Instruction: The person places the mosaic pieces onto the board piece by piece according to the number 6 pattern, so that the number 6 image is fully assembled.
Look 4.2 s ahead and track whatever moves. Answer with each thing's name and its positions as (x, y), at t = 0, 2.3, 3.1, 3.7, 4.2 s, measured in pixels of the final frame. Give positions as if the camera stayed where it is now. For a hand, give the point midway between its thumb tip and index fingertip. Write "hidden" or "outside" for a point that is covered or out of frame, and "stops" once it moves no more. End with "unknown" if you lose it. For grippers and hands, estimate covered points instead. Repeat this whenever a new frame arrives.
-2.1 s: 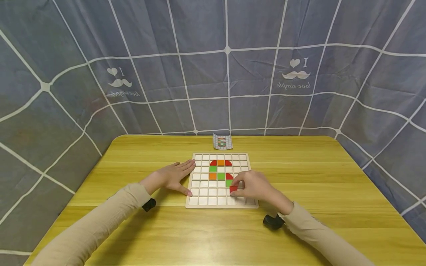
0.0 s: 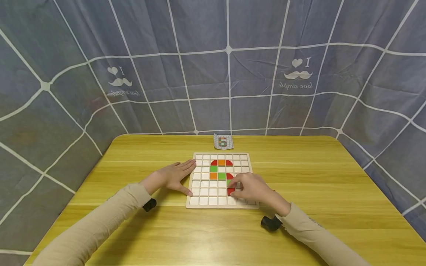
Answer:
green square mosaic piece: hidden (260, 185) (261, 183) (255, 179) (242, 180)
right hand: (227, 193) (260, 184) (261, 184) (255, 181) (241, 183)

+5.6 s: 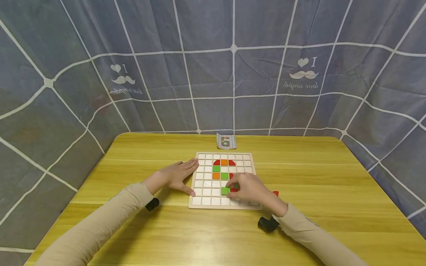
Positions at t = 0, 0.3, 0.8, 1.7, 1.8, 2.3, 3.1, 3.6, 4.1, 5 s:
red quarter-circle mosaic piece: (276, 194) (276, 194) (276, 194) (276, 194) (276, 194) (275, 194) (277, 188) (275, 186) (269, 185) (239, 185)
right hand: (225, 193) (224, 194) (230, 192) (261, 185) (264, 187) (272, 194) (275, 188) (274, 190) (269, 188) (240, 190)

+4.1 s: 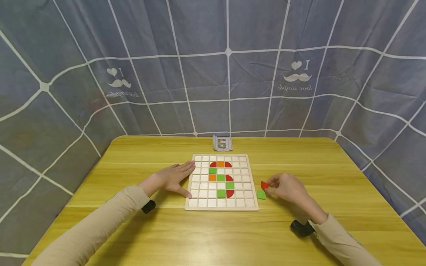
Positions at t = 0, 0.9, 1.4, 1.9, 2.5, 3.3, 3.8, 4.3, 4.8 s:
red quarter-circle mosaic piece: (264, 185) (235, 187) (220, 189) (212, 192) stops
right hand: (265, 189) (236, 191) (220, 193) (212, 196) (212, 195) (213, 195) (217, 191) (236, 185) (255, 188)

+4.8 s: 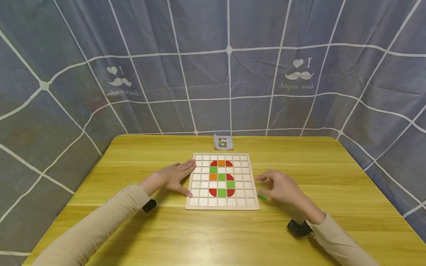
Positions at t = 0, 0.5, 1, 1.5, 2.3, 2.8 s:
green square mosaic piece: (262, 196) (262, 196) (261, 194) (261, 192) (240, 185) (225, 181)
right hand: (256, 188) (262, 196) (262, 196) (262, 194) (241, 187) (225, 185)

